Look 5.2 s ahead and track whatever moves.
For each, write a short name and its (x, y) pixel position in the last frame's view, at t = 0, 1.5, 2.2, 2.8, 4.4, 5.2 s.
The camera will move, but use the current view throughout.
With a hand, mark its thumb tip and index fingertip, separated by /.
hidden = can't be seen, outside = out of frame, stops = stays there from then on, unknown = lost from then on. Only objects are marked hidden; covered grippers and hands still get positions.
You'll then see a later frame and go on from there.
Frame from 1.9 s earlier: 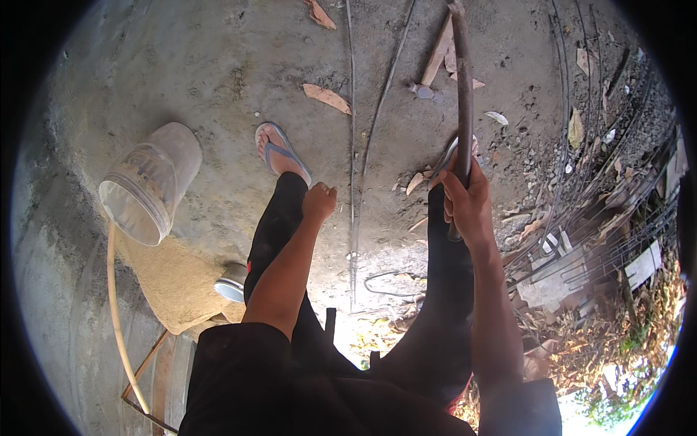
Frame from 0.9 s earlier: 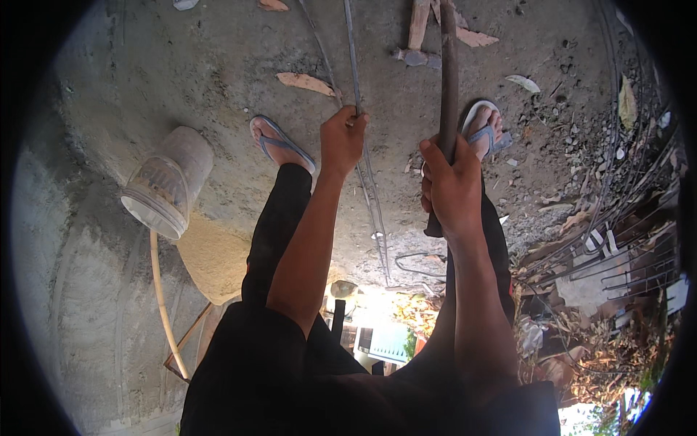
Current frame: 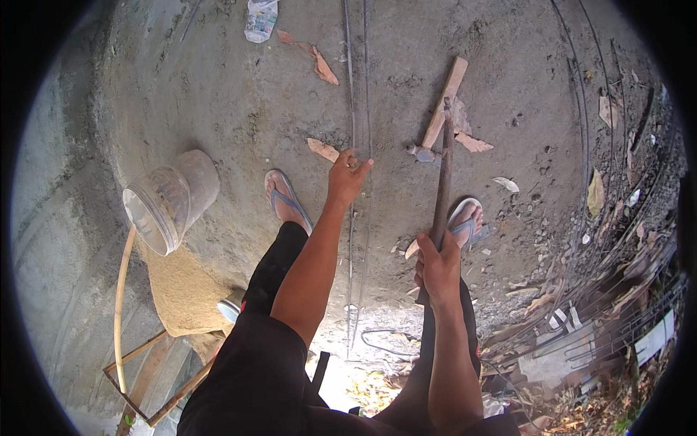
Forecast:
rusty rebar bending tool: (444, 185) (409, 248) (376, 262) (380, 244) (463, 209) (446, 207)
long straight rebar rod: (360, 158) (367, 190) (351, 187) (369, 192) (375, 195) (390, 131)
left hand: (370, 168)/(358, 163) (370, 218)/(369, 218) (361, 221)/(360, 221) (376, 234)/(374, 251) (363, 212)/(355, 214) (392, 155)/(381, 151)
right hand: (421, 236)/(424, 242) (377, 286)/(392, 279) (330, 293)/(341, 293) (350, 288)/(360, 289) (415, 249)/(416, 256) (422, 253)/(427, 257)

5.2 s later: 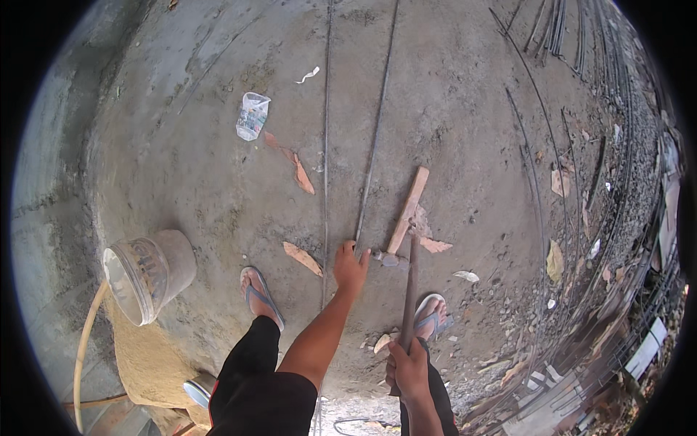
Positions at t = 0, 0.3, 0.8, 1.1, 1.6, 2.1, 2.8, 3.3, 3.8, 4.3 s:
rusty rebar bending tool: (411, 300) (412, 288) (400, 297) (401, 302) (451, 336) outside (464, 368) stops
long straight rebar rod: (358, 234) (352, 221) (364, 210) stops
long bent rebar rod: (541, 229) (541, 229) (541, 229) (541, 229) (541, 229) (541, 229) (541, 229) (541, 229) (541, 229) (543, 300)
left hand: (360, 256)/(350, 252) (351, 241)/(343, 237) (297, 215)/(276, 208) (282, 283)/(279, 282) outside/(276, 435) outside (488, 395)/(501, 342) (553, 352)/(562, 316) (573, 321)/(576, 296) (564, 318)/(566, 294)
right hand: (390, 344)/(394, 347) (395, 336)/(400, 340) (389, 340)/(394, 344) (397, 339)/(399, 343) (486, 386)/(485, 390) outside outside (535, 356)/(530, 356) (554, 289)/(551, 289) (586, 300)/(575, 308)

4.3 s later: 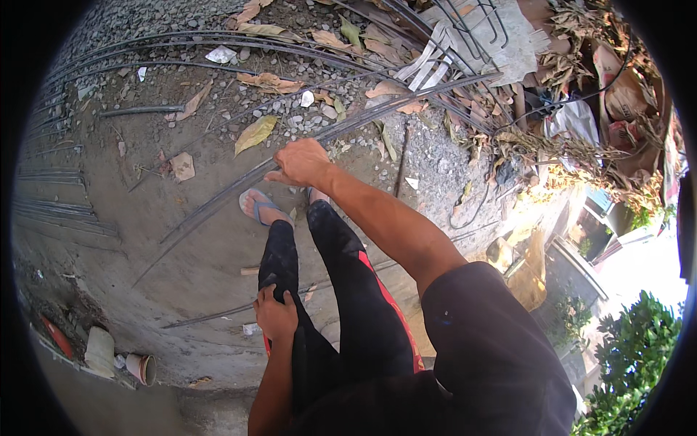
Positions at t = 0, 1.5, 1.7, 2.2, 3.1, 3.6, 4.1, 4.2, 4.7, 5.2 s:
long bent rebar rod: (300, 150) (402, 352) (406, 365) (455, 387) (466, 387) (461, 395) (421, 408) (415, 413) (387, 435) (410, 427)
left hand: (286, 295)/(272, 287) outside/(243, 427) outside (573, 363)/(550, 353) (482, 407)/(474, 399) (482, 401)/(476, 391) (487, 398)/(474, 392) (475, 408)/(464, 402) (446, 423)/(437, 419) (477, 406)/(467, 401)
right hand: (271, 179)/(288, 167) (413, 378)/(411, 363) (417, 388)/(413, 380) (429, 408)/(412, 403) outside/(433, 432) outside outside/(346, 432) outside/(336, 435) outside outside

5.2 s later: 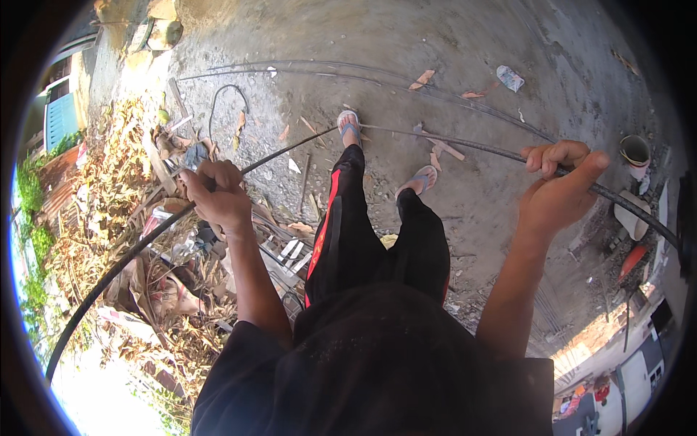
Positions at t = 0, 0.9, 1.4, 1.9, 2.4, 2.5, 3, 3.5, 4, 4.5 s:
long bent rebar rod: (348, 124) (233, 51) (274, 37) (292, 63) (327, 99) (329, 99) (343, 111) (341, 107) (352, 118) (369, 116)
left hand: (179, 172)/(218, 187) (132, 178)/(142, 179) (121, 161)/(129, 166) (189, 133)/(201, 132) (237, 153)/(226, 162) (227, 148)/(217, 155) (210, 170)/(209, 177) (199, 154)/(203, 152) (207, 166)/(209, 174) (241, 152)/(250, 161)
right hand: (607, 157)/(555, 161) outside (608, 49)/(601, 54) (481, 47)/(477, 59) (448, 102)/(464, 104) (464, 103)/(477, 107) (490, 127)/(498, 127) (499, 113)/(495, 116) (498, 176)/(490, 176) (457, 198)/(461, 202)

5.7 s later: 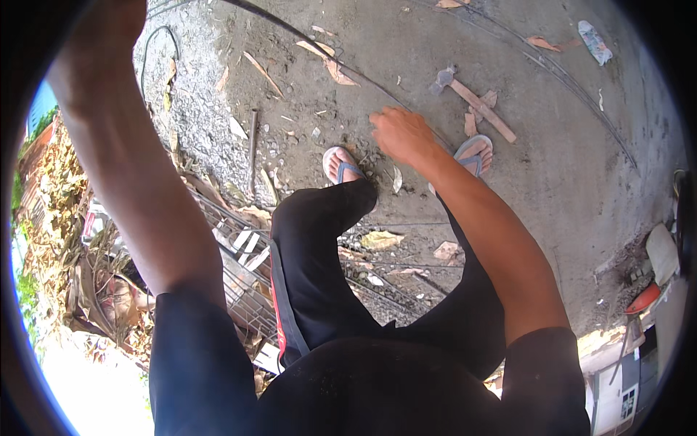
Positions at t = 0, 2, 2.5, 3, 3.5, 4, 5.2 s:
rusty rebar bending tool: (253, 153) (450, 162) (468, 160) (440, 167) (440, 172) (446, 180) (406, 157)
long bent rebar rod: (376, 85) hidden hidden (369, 76) (380, 58) (381, 53) (387, 64)
right hand: (379, 131)/(379, 125) (484, 192)/(495, 186) (491, 189)/(499, 179) (433, 185)/(434, 195) (436, 196)/(434, 193) (444, 203)/(441, 203) (382, 157)/(376, 165)

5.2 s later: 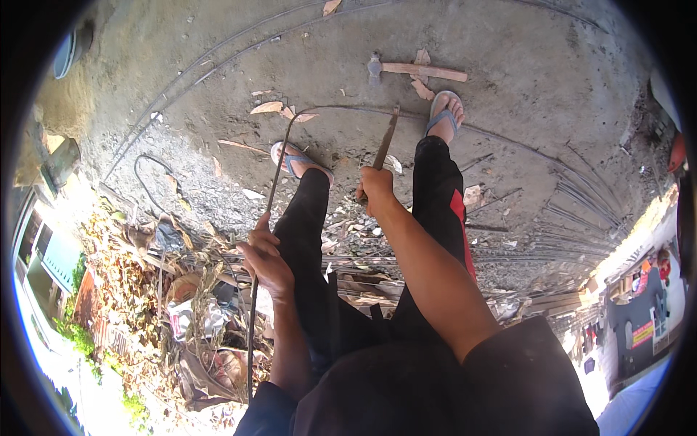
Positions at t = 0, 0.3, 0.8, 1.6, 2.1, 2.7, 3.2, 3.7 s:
rusty rebar bending tool: (382, 153) (373, 152) (381, 156) (380, 155) (372, 156) (469, 145) (504, 169) (453, 154)
long bent rebar rod: (316, 107) (319, 105) (313, 116) (308, 109) (306, 111) (312, 118) (310, 134) (266, 169)
left hand: (234, 245)/(272, 254) (226, 244)/(262, 254) (223, 236)/(257, 245) (223, 236)/(255, 248) (217, 229)/(244, 246) (239, 254)/(263, 241) (242, 292)/(275, 286) (239, 274)/(273, 278)
right hand: (362, 167)/(361, 176) (349, 165)/(348, 173) (361, 171)/(361, 179) (363, 166)/(364, 178) (351, 168)/(352, 180) (461, 173)/(464, 184) (516, 198)/(517, 211) (469, 188)/(478, 200)

